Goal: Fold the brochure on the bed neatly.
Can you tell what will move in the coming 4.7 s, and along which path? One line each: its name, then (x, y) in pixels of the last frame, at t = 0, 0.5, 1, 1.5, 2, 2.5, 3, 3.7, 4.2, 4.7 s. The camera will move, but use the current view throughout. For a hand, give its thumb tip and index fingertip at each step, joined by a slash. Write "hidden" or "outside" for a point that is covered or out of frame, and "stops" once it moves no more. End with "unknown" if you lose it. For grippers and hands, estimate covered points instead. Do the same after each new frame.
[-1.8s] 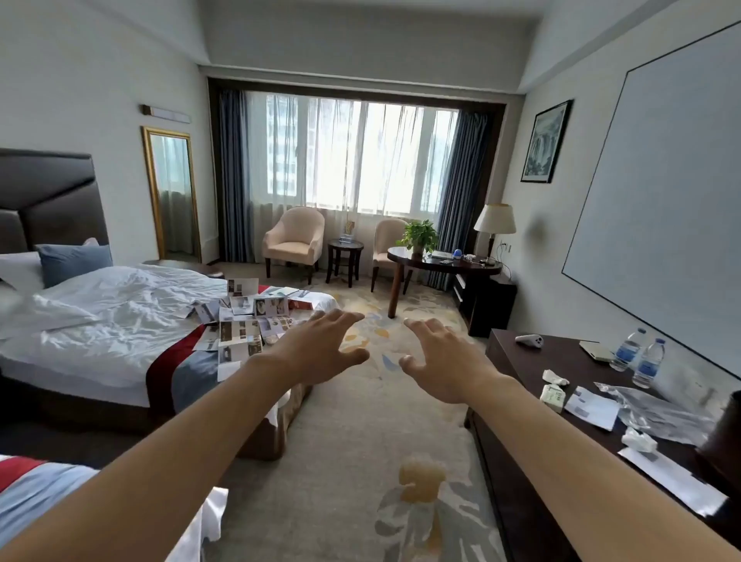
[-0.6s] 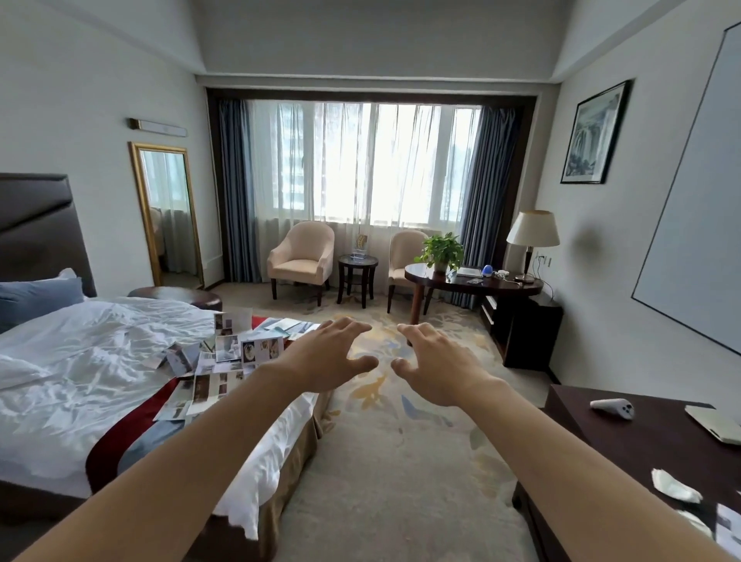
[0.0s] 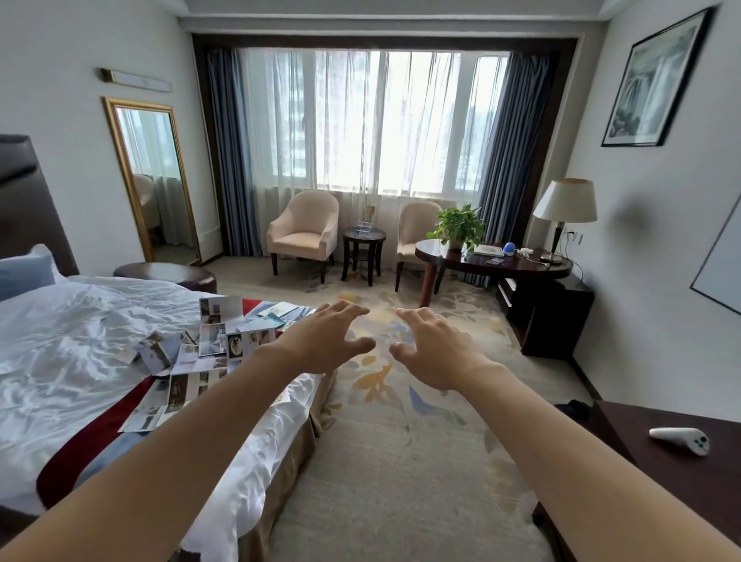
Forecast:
left hand: (374, 340)/(368, 305) (383, 287)/(376, 267) (366, 250)/(362, 236) (358, 234)/(352, 224) (305, 231)/(296, 225) (251, 248)/(239, 246) (220, 285)/(205, 287) (232, 380)/(225, 382) (228, 373)/(226, 373) (228, 392)/(224, 397)
right hand: (391, 340)/(399, 304) (392, 284)/(398, 260) (373, 249)/(377, 234) (361, 234)/(362, 223) (307, 235)/(303, 225) (253, 253)/(245, 248) (227, 290)/(214, 289) (242, 361)/(230, 364) (235, 364)/(225, 368) (226, 355)/(220, 357)

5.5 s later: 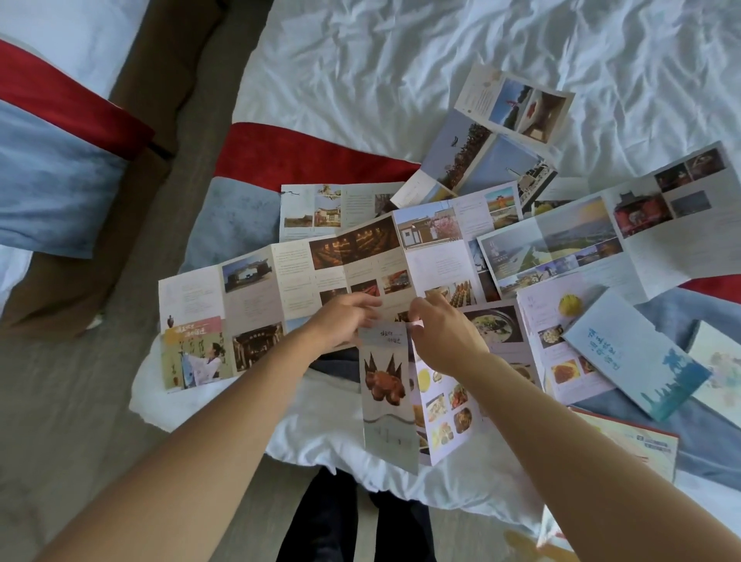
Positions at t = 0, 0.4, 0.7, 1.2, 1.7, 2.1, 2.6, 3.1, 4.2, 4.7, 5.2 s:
food brochure with crab cover: (438, 377) (440, 378) (451, 374) (472, 372) (480, 355) (480, 347) (462, 333) (448, 386) (441, 404) stops
left hand: (366, 322)/(384, 305) (395, 322)/(398, 324) (397, 320)/(398, 318) (443, 317)/(441, 313) (472, 302)/(462, 293) (469, 305)/(450, 285) (444, 291)/(460, 278) (434, 347)/(448, 322) (440, 376)/(463, 327) (438, 386)/(457, 334) (426, 350)/(435, 311)
right hand: (411, 322)/(411, 315) (410, 317)/(417, 293) (443, 309)/(499, 277) (512, 344)/(499, 339) (485, 330)/(478, 322) (514, 327)/(493, 311) (493, 320)/(496, 285) (489, 373)/(503, 320) (460, 380)/(473, 336) (459, 388)/(467, 343) (464, 343)/(471, 287)

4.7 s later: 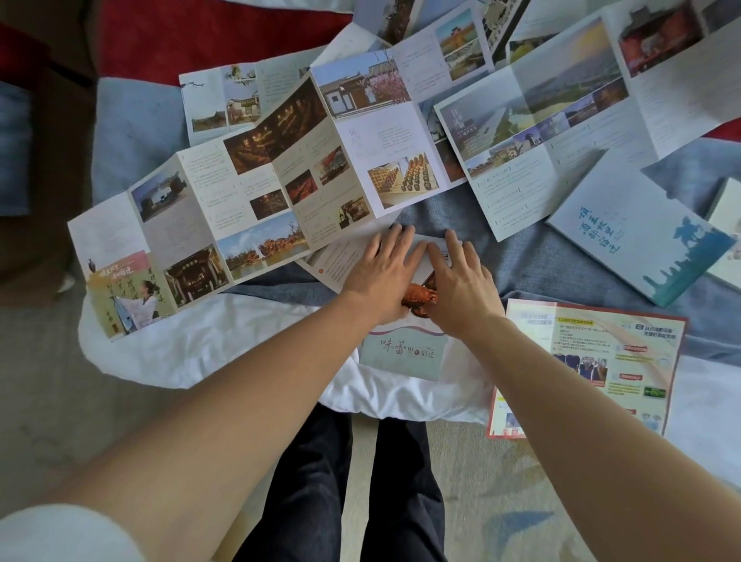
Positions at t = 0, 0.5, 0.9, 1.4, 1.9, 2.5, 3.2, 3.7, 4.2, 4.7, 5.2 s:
brochure with brown jar cover: (281, 182) (281, 182) (281, 182) (281, 182) (268, 180) (287, 170) (298, 184) (280, 162) (363, 146) (355, 167) (333, 153)
left hand: (403, 299)/(420, 236) (369, 255)/(376, 205) (252, 234)/(239, 179) (149, 249)/(128, 212) (105, 260)/(64, 236) (112, 195)/(120, 185) (147, 192)/(157, 196) (160, 118)/(167, 114) (281, 111)/(282, 115) (290, 135)/(273, 135) (255, 125)/(256, 105)
right hand: (428, 298)/(433, 245) (414, 240)/(416, 165) (286, 212)/(264, 133) (180, 238)/(149, 187) (165, 262)/(135, 220) (179, 211)/(156, 158) (255, 199)/(251, 147) (296, 142)/(295, 73) (379, 116)/(395, 76) (361, 158)/(379, 121) (334, 132)/(361, 92)

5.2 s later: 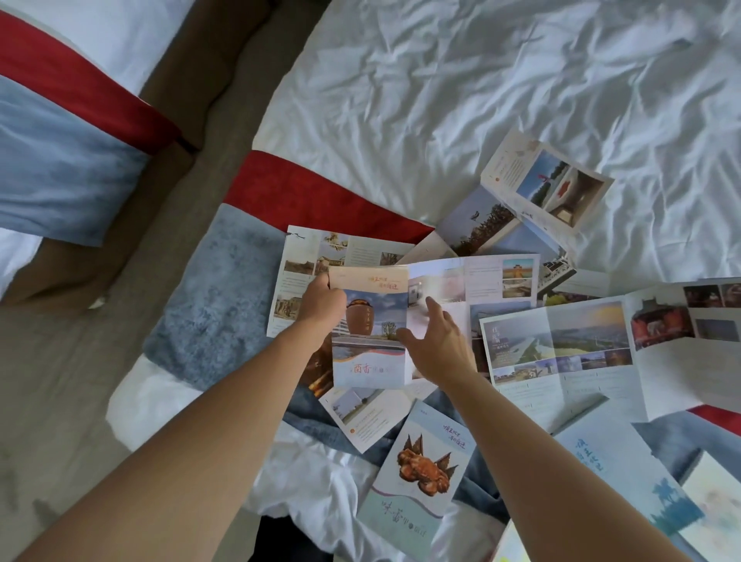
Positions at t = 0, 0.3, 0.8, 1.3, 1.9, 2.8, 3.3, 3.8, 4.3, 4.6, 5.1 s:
brochure with brown jar cover: (388, 322) (369, 319) (381, 336) (399, 334) (427, 324) (417, 350) (431, 452) (417, 471) stops
left hand: (338, 296)/(343, 277) (323, 290)/(328, 270) (348, 302)/(359, 281) (379, 298)/(371, 282) (408, 301)/(403, 278) (405, 342)/(411, 308) (429, 462)/(434, 419) (407, 476)/(422, 437) (404, 481)/(419, 439) (405, 472)/(416, 440) (396, 396)/(389, 367)
right hand: (399, 328)/(427, 297) (367, 308)/(387, 274) (379, 309)/(411, 280) (432, 315)/(435, 275) (421, 300)/(456, 282) (429, 364)/(453, 316) (452, 478)/(476, 427) (438, 511)/(457, 456) (433, 515)/(454, 457) (436, 510)/(460, 460) (447, 417)/(453, 375)

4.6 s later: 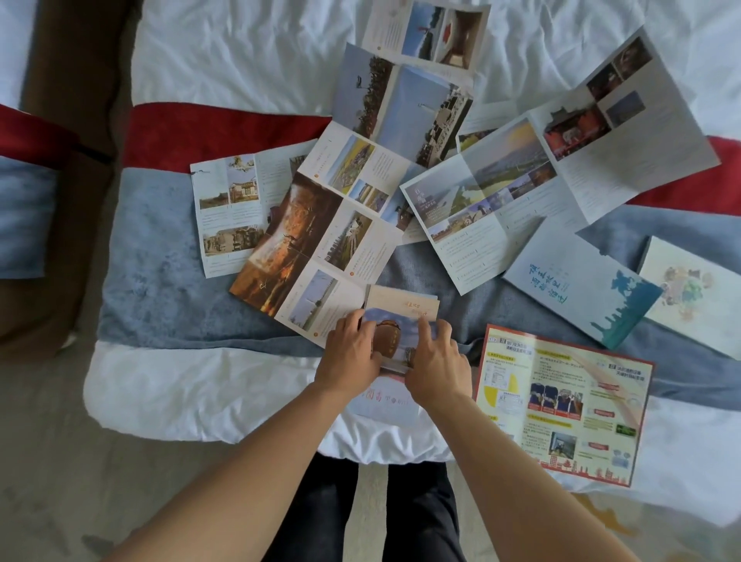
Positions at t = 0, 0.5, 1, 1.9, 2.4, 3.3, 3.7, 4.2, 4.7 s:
brochure with red gate cover: (361, 176) (361, 176) (361, 176) (354, 177) (370, 166) (374, 172) (364, 166) (361, 159) (367, 166)
left hand: (374, 350)/(377, 319) (330, 271)/(318, 251) (269, 246)/(240, 242) (216, 205)/(219, 233) (268, 206)/(264, 190) (284, 195)/(275, 174) (287, 169)/(288, 170) (288, 150)/(291, 149) (307, 158)/(300, 144)
right hand: (414, 373)/(422, 322) (383, 272)/(379, 233) (339, 233)/(336, 199) (317, 224)/(324, 192) (317, 192)/(339, 182) (322, 217)/(341, 183) (317, 196)/(329, 177) (338, 169)/(336, 156) (351, 196)/(359, 144)

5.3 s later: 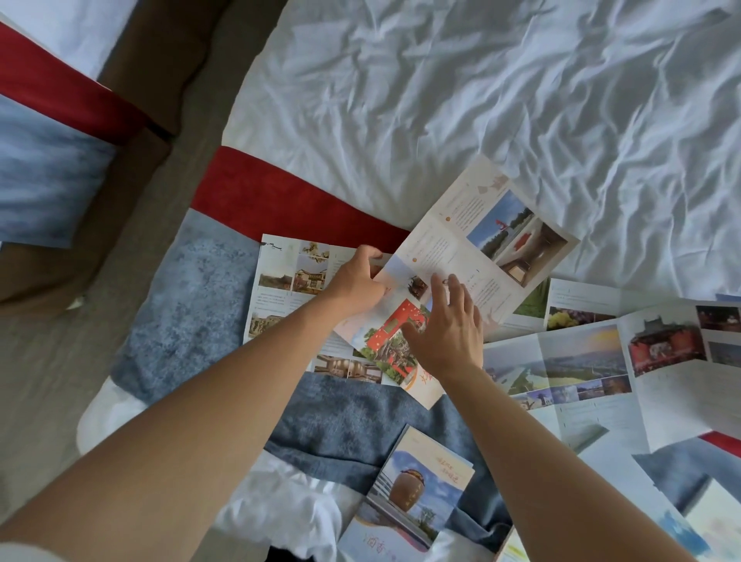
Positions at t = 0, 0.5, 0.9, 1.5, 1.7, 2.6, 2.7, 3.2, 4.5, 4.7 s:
brochure with red gate cover: (434, 290) (395, 271) (388, 271) (395, 266) (398, 267) (397, 297) (398, 302) (409, 357) (410, 509) (409, 507)
left hand: (384, 286)/(381, 260) (327, 270)/(334, 251) (317, 273)/(315, 252) (335, 267)/(334, 266) (342, 263)/(341, 261) (358, 286)/(362, 269) (358, 289)/(358, 266) (385, 353)/(400, 311) (381, 510)/(408, 474) (380, 508)/(407, 472)
right hand: (404, 319)/(438, 276) (424, 320)/(464, 293) (425, 325)/(428, 313) (432, 314)/(447, 293) (420, 308)/(435, 272) (408, 320)/(448, 267) (410, 326)/(449, 268) (414, 379)/(464, 327) (430, 534)/(447, 487) (429, 535)/(445, 485)

